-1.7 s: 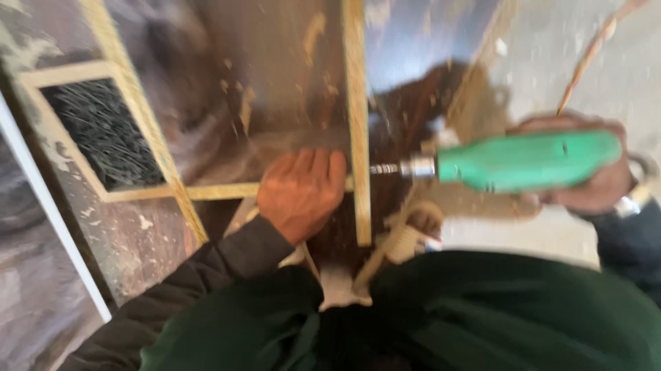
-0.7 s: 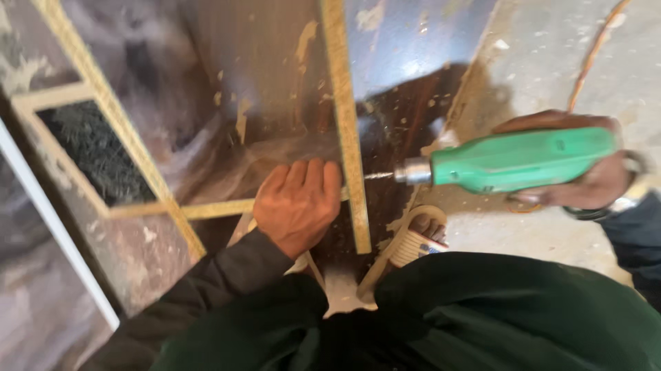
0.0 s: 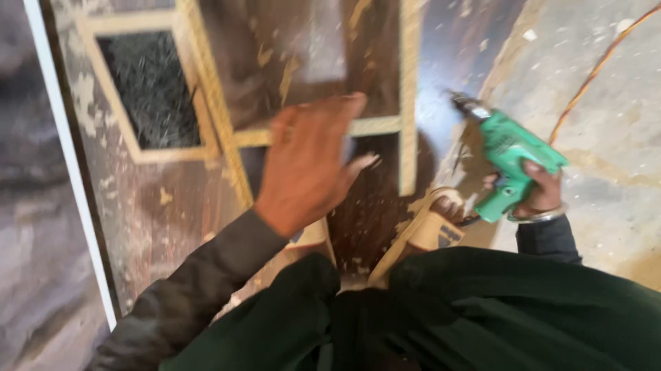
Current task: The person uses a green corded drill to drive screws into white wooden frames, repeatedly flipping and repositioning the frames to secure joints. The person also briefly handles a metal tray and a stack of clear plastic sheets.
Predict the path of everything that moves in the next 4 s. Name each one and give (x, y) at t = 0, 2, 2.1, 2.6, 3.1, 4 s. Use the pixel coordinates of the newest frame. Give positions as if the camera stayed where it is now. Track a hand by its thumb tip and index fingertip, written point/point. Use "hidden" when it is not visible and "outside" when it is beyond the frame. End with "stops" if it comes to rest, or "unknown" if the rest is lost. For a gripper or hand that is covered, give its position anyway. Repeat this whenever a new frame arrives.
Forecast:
green corded drill: (512, 155) (529, 149) (529, 149) (529, 149) (529, 149) (556, 137)
white-edged H-shaped wooden frame: (315, 118) (322, 123) (312, 94) (323, 70) (324, 64) (312, 70)
left hand: (364, 161)/(349, 103) (63, 69)/outside (142, 73)/outside (203, 58)/outside (182, 59)/(206, 44) (191, 104)/(183, 103)
right hand: (526, 163)/(507, 144) (454, 166)/(501, 78) (399, 168)/(444, 87) (398, 114)/(403, 105) (439, 115)/(436, 86) (556, 143)/(547, 134)

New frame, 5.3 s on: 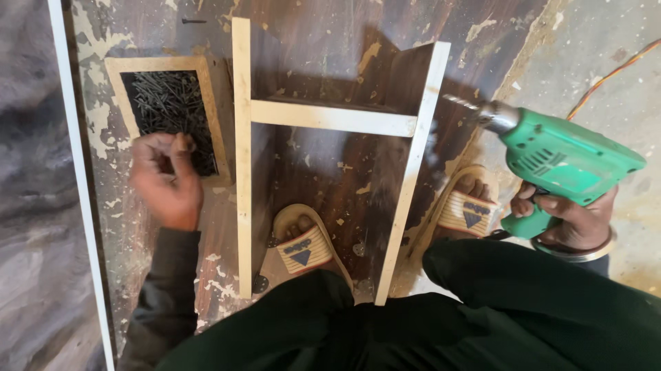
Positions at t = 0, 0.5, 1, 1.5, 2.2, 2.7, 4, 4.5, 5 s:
green corded drill: (563, 161) (535, 183) (527, 166) (529, 164) (577, 163) (573, 201) (553, 176) (555, 167) (555, 166)
white-edged H-shaped wooden frame: (333, 126) (333, 126) (333, 126) (333, 126) (331, 125) (331, 134) (323, 134) (317, 135) (314, 135)
black screw: hidden (347, 106) (343, 91) (348, 88) (496, 98) (501, 155) (419, 147) (411, 142) (408, 142)
left hand: (179, 133)/(179, 142) (344, 91)/(353, 76) (337, 89)/(350, 83) (354, 93)/(355, 86) (346, 129)/(377, 74) (368, 118)/(411, 85) (343, 141)/(364, 94) (339, 134)/(351, 106) (338, 137)/(350, 108)
right hand: (552, 203)/(550, 181) (516, 212)/(554, 153) (500, 191)/(545, 143) (506, 199)/(559, 133) (590, 199)/(558, 168) (589, 233)/(549, 213) (558, 201)/(549, 164) (557, 195)/(549, 158) (557, 192)/(549, 150)

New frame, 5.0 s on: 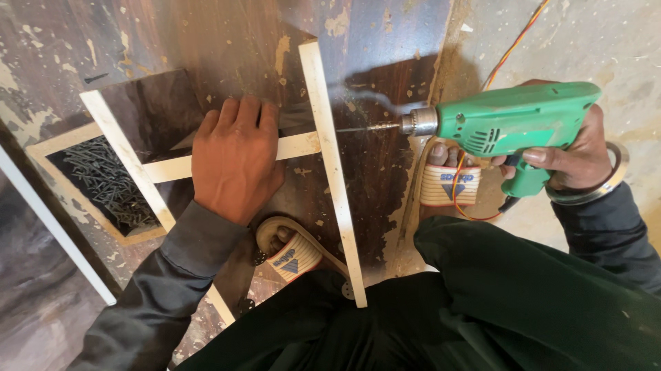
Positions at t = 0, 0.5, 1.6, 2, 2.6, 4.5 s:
green corded drill: (511, 122) (492, 122) (540, 171) (521, 154) (504, 138) (436, 198)
white-edged H-shaped wooden frame: (238, 161) (251, 161) (207, 153) (204, 155) (205, 158) (211, 147)
left hand: (268, 151)/(267, 119) (280, 145)/(284, 116) (315, 141)/(298, 120) (319, 120)/(307, 113) (319, 118)/(308, 112) (366, 179)/(324, 120)
right hand: (523, 148)/(510, 98) (487, 164)/(471, 99) (549, 184)/(539, 171) (539, 161)/(527, 150) (530, 138)/(500, 141) (484, 7)/(491, 5)

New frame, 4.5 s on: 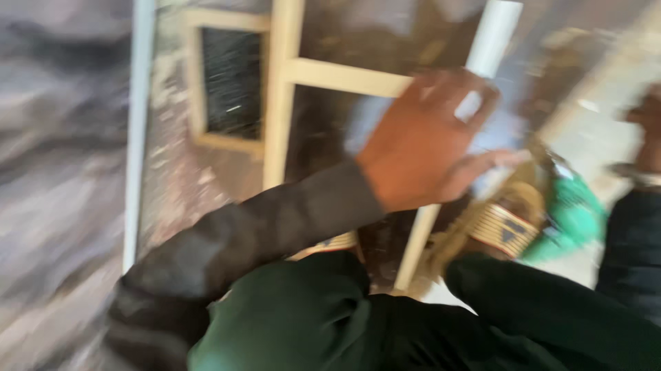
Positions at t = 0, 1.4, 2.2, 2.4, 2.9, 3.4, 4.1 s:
green corded drill: (568, 214) outside (618, 210) (603, 202) (648, 181) (612, 176) (610, 162)
white-edged H-shaped wooden frame: (367, 93) (369, 93) (369, 93) (369, 93) (369, 93) (352, 98) (355, 103)
black screw: hidden (435, 82) (446, 89) (448, 89) (494, 94) (456, 121) (450, 122)
left hand: (503, 176)/(486, 114) (446, 90)/(456, 60) (442, 97)/(454, 82) (450, 101)/(464, 97) (359, 151)/(370, 82) (389, 91)/(467, 45) (388, 98)/(466, 53)
right hand: (620, 97)/(623, 98) (626, 260)/(645, 230) (583, 246)/outside (586, 233)/(637, 182) (655, 207)/(649, 170) (614, 196)/(621, 159) (612, 185)/(615, 149)

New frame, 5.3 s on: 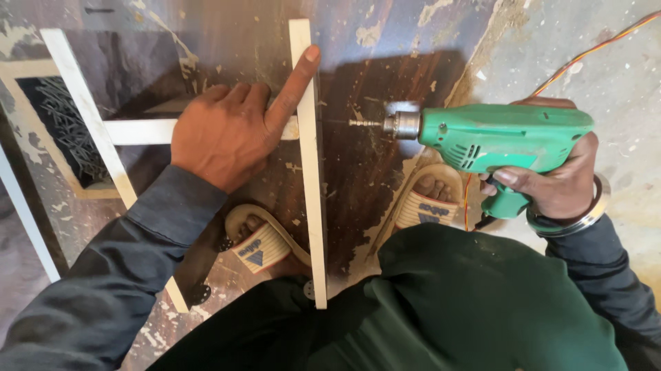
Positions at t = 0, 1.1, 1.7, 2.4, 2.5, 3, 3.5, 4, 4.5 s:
green corded drill: (498, 140) (501, 131) (502, 123) (492, 124) (481, 122) (464, 114) (466, 113) (449, 109) (462, 100)
white-edged H-shaped wooden frame: (205, 134) (204, 133) (208, 133) (208, 139) (209, 139) (204, 143) (203, 150) (202, 129) (193, 122)
left hand: (266, 107)/(305, 54) (262, 109)/(307, 55) (266, 131)/(277, 97) (269, 127)/(280, 111) (273, 126)/(280, 112) (271, 136)/(276, 115) (276, 141)/(278, 122) (266, 129)/(270, 103) (155, 138)/(104, 56)
right hand: (499, 163)/(516, 114) (498, 164)/(522, 106) (504, 173)/(509, 99) (484, 172)/(496, 102) (483, 163)/(490, 98) (479, 157)/(472, 96) (470, 169)/(468, 99) (455, 153)/(457, 76) (474, 93)/(483, 82)

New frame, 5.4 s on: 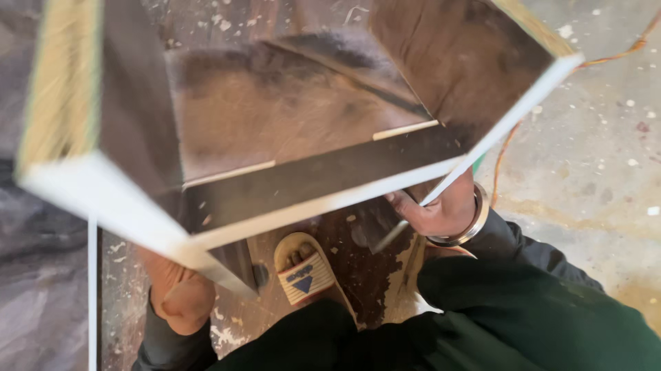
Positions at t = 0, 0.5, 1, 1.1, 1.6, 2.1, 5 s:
white-edged H-shaped wooden frame: (320, 191) (351, 176) (322, 99) (323, 97) (323, 76) (358, 156) hidden
left hand: (168, 265)/(142, 212) (226, 223)/(182, 139) (265, 101)/(242, 62) (276, 143)/(253, 96) (241, 145)/(236, 112) outside unknown
right hand: (396, 191)/(388, 157) (427, 184)/(427, 152) (378, 142)/(393, 92) (373, 139)/(399, 75) (349, 90)/(315, 83) (367, 189)/(405, 165) unknown

